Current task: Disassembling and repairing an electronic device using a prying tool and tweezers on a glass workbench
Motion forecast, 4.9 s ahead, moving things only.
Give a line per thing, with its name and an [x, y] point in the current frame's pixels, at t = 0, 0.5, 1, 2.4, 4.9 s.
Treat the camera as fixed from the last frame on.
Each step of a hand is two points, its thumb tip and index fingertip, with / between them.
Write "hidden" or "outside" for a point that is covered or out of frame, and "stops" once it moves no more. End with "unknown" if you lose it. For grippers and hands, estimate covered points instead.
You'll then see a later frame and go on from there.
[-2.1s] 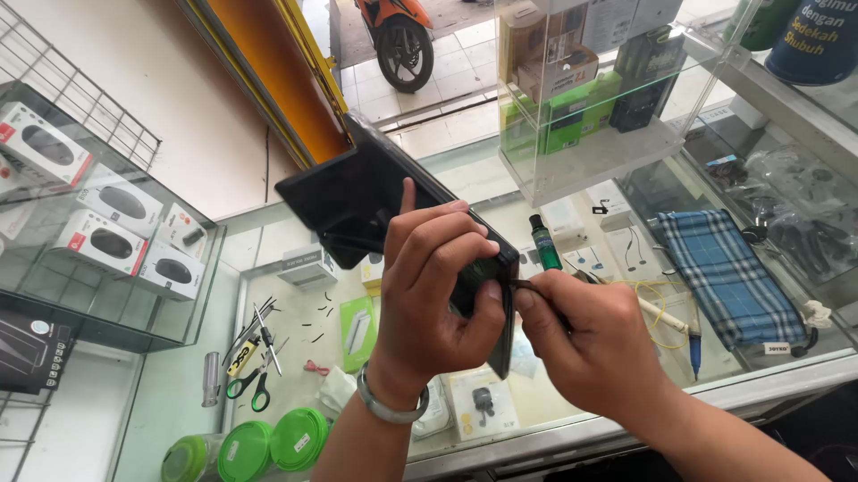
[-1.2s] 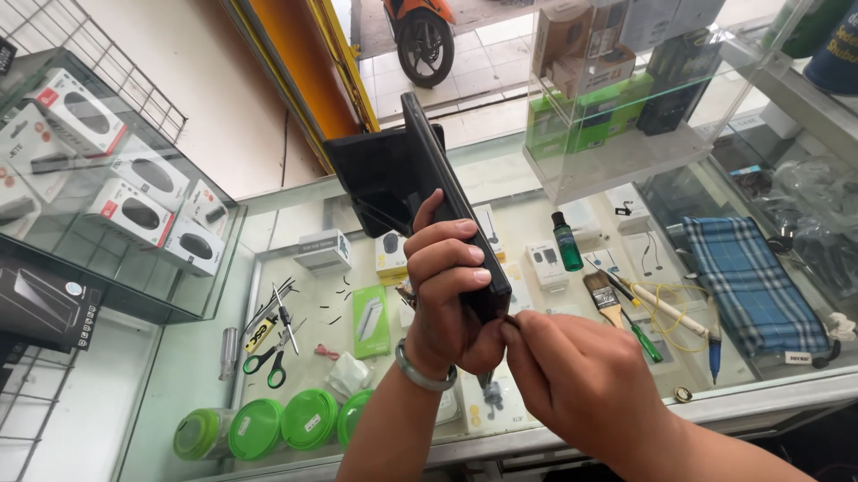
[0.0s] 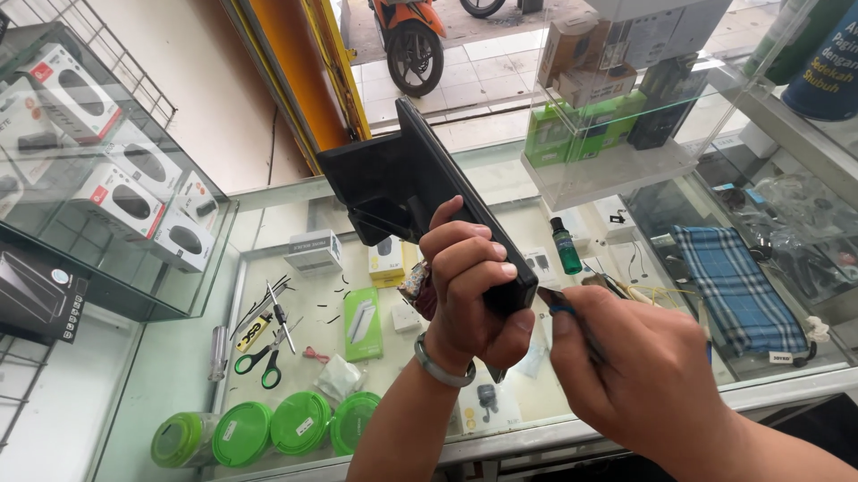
black monitor device with stand: [436, 208] [436, 201] [433, 207] [431, 210] [440, 188]
small white-handled blade tool: [563, 311] [552, 302] [560, 297] [557, 288] hidden
left hand: [521, 312]/[509, 273] [521, 307]/[515, 272] [522, 307]/[517, 269] [524, 309]/[512, 271] [530, 304]/[527, 278]
right hand: [567, 317]/[564, 312] [555, 322]/[567, 328] [553, 316]/[607, 350] [545, 294]/[589, 359] unknown

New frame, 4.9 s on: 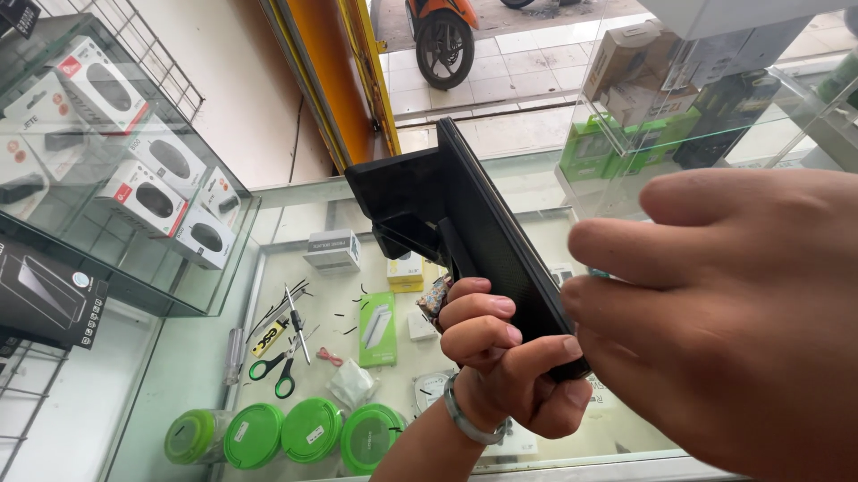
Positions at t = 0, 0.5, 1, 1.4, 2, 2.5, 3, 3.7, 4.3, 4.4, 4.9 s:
black monitor device with stand: [476, 234] [477, 239] [477, 241] [471, 247] [476, 247] [475, 250] [470, 251] [472, 266] [491, 268] [492, 267] [488, 274]
left hand: [572, 379]/[571, 350] [570, 375]/[569, 344] [571, 377]/[569, 344] [586, 381]/[554, 308] [599, 375]/[552, 309] [581, 375]/[529, 314] [573, 383]/[520, 311] [576, 410]/[495, 249] [591, 395]/[510, 210] [592, 394]/[499, 220] [596, 390]/[484, 232]

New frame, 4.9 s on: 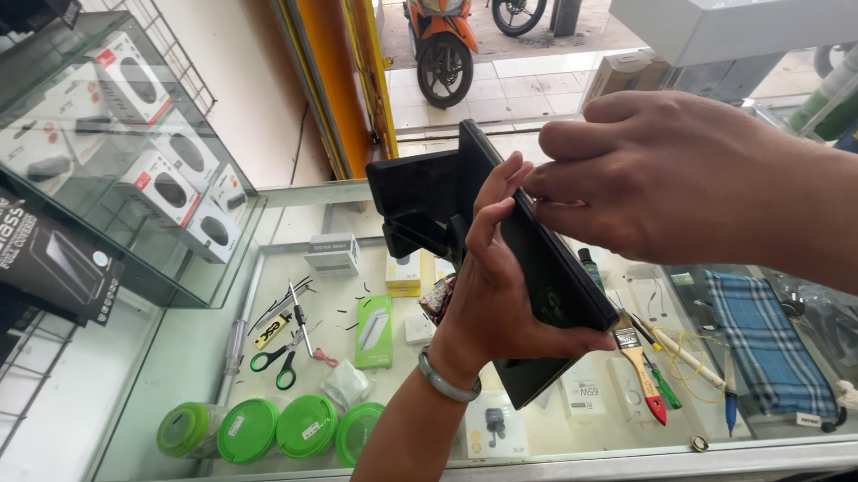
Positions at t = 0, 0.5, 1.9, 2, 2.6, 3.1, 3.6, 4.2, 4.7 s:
black monitor device with stand: [516, 244] [518, 247] [502, 228] [502, 227] [540, 221] [525, 246] [544, 246] [531, 253] [547, 265]
small white-handled blade tool: hidden hidden [556, 190] [557, 190] [581, 188] hidden hidden [607, 227] [631, 234]
left hand: [608, 348]/[516, 205] [613, 348]/[506, 196] [593, 345]/[568, 296] [593, 343]/[568, 296] [633, 341]/[609, 286] [509, 244]/[525, 196] [540, 249]/[548, 194] [549, 289]/[542, 199] [570, 329]/[579, 240]
right hand: [551, 196]/[574, 207] [549, 182]/[535, 192] [553, 189]/[533, 207] [556, 184]/[536, 207] [596, 173]/[618, 208] [555, 182]/[576, 208] [590, 184]/[614, 214] [622, 224]/[592, 258] [628, 228]/[606, 254]

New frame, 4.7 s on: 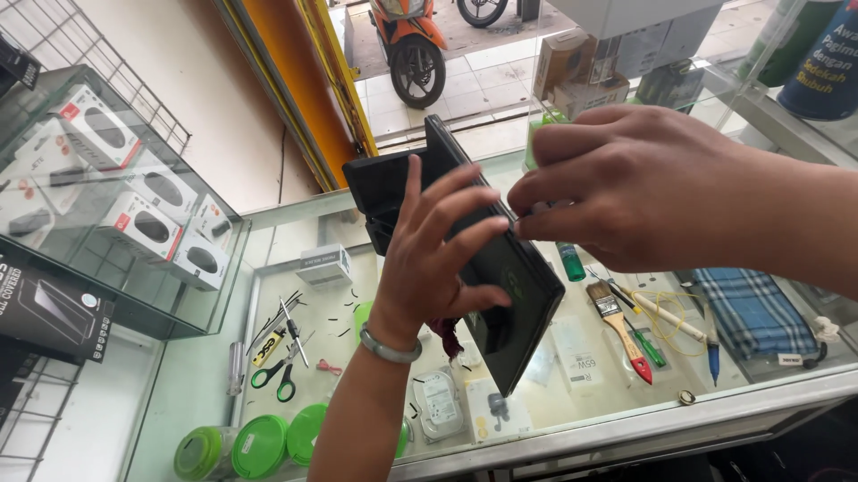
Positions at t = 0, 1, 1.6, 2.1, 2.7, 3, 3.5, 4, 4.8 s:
black monitor device with stand: [480, 248] [503, 232] [508, 237] [502, 240] [487, 210] [497, 218] [503, 232] [501, 227] [456, 184]
small white-handled blade tool: [547, 208] [568, 188] [594, 189] [617, 190] [631, 210] [637, 219] [647, 233] hidden hidden
left hand: [507, 304]/[508, 220] [527, 285]/[530, 217] [542, 302]/[530, 219] [539, 314]/[525, 224] [564, 324]/[526, 211] [584, 325]/[539, 213] [580, 316]/[531, 222] [578, 312]/[527, 218] [568, 313]/[518, 220]
right hand: [543, 202]/[529, 229] [569, 192]/[555, 220] [561, 203]/[568, 221] [563, 202]/[542, 230] [588, 217]/[612, 246] [605, 235]/[624, 256] [591, 236]/[585, 254] [612, 230]/[614, 256] [550, 223]/[596, 243]

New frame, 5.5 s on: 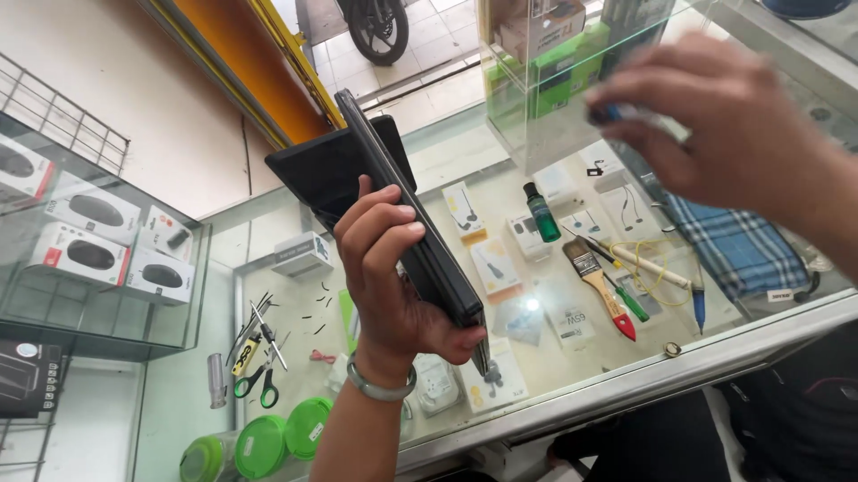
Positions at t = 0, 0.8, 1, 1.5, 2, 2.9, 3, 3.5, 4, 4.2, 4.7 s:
black monitor device with stand: [399, 221] [406, 213] [403, 217] [387, 228] [373, 254] [311, 233] [320, 228] [329, 216] [343, 222] [340, 244] [344, 235]
small white-handled blade tool: [630, 118] [643, 209] [663, 211] [622, 229] stops
flat metal spudger: [249, 324] [249, 324] [249, 324] [249, 324] [249, 324] [249, 324] [249, 324] [258, 305] [272, 316] [280, 318] [583, 389]
left hand: [476, 337]/[419, 232] [476, 334]/[418, 230] [474, 338]/[416, 232] [483, 332]/[419, 227] [481, 322]/[402, 228] [399, 330]/[408, 241] [400, 306]/[414, 244] [407, 275]/[418, 243] [472, 348]/[438, 224] [478, 332]/[416, 219] [455, 351]/[393, 237]
right hand: [603, 134]/[591, 124] [642, 226]/[638, 216] [640, 247]/[634, 224] [544, 297]/[542, 248] outside [263, 309]/[255, 304] [263, 312]/[259, 310] [284, 313]/[285, 311] [290, 311]/[283, 306] [303, 321]/[297, 314] [637, 385]/[624, 388]

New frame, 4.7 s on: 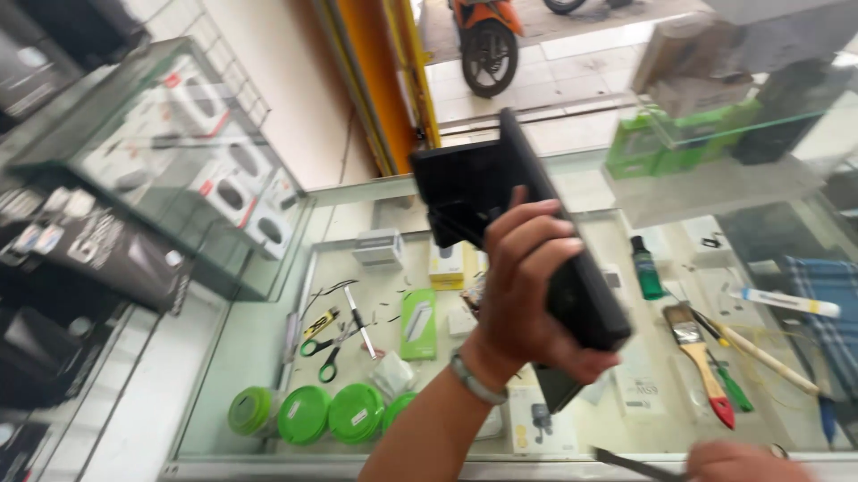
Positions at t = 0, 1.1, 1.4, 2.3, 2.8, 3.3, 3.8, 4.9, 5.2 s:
black monitor device with stand: [530, 234] [545, 218] [558, 206] [572, 215] [553, 212] [546, 214] [564, 213] [554, 217] [556, 213]
flat metal spudger: [643, 467] [706, 202] [632, 150] [693, 194] [719, 224] [714, 216] [755, 223] [695, 201] [706, 209]
left hand: [616, 367]/[575, 248] [625, 364]/[586, 254] [652, 366]/[612, 244] [655, 361]/[611, 243] [630, 363]/[587, 250] [629, 371]/[579, 256] [646, 364]/[600, 254] [625, 374]/[580, 252] [634, 371]/[585, 249]
right hand: outside [736, 141]/[711, 189] [602, 168]/[628, 178] [690, 141]/[690, 158] [735, 172]/[705, 203] [741, 167]/[717, 211] [788, 172]/[753, 212] [706, 157]/[691, 196] [705, 174]/[699, 200]

